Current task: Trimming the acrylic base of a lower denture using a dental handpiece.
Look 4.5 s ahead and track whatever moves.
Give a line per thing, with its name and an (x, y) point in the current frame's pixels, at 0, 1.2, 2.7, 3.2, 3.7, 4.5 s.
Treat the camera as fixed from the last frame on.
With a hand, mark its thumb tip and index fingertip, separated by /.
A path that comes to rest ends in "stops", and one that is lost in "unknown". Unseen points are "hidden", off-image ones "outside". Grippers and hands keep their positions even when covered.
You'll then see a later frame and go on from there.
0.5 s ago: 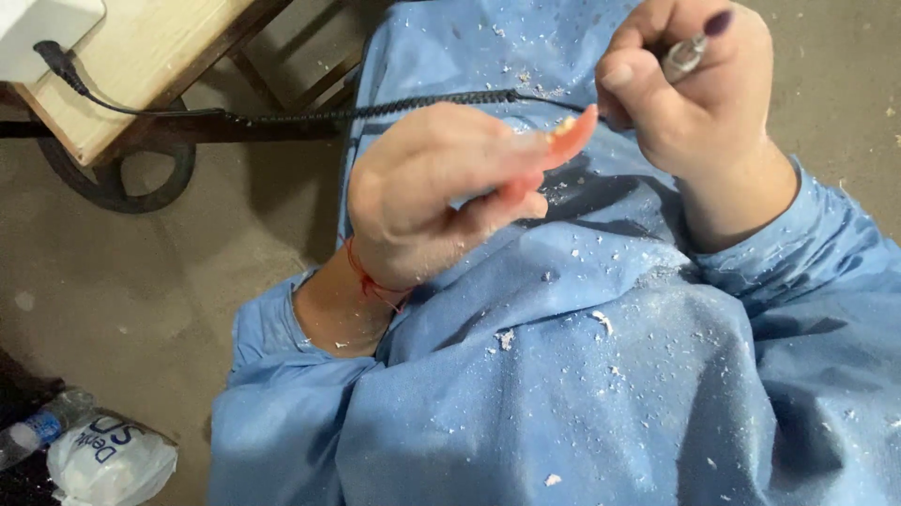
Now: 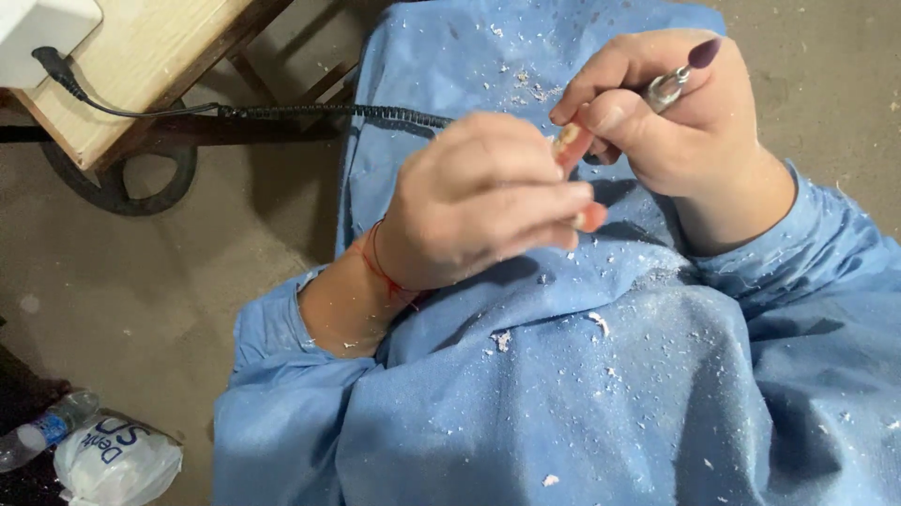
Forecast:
pink acrylic lower denture: (569, 157) (531, 194) (509, 174) stops
corded dental handpiece with purple bur: (657, 98) (593, 130) (576, 138) (575, 131) stops
left hand: (583, 226)/(582, 178) (602, 231)/(547, 107) (582, 201)/(520, 95) (579, 195)/(518, 89) (576, 192)/(516, 92) (578, 194)/(519, 105)
right hand: (583, 96)/(564, 110) (554, 173)/(521, 122) (529, 147)/(584, 137) (540, 135)/(578, 123) (550, 119)/(584, 108) (545, 121)/(595, 118)

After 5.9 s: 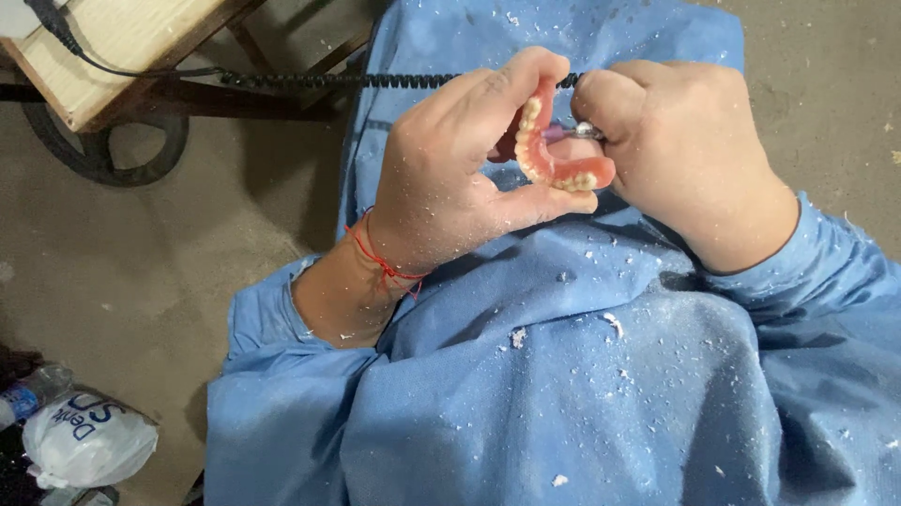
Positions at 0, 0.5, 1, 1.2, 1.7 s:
corded dental handpiece with purple bur: (600, 129) (607, 119) (602, 137) (612, 116) (597, 143)
left hand: (605, 194)/(562, 87) (612, 210)/(571, 101) (610, 209)/(570, 98) (614, 213)/(577, 99) (608, 213)/(566, 98)
right hand: (586, 120)/(611, 127) (560, 166)/(604, 109) (546, 146)/(600, 128) (556, 166)/(613, 115) (545, 143)/(588, 138)

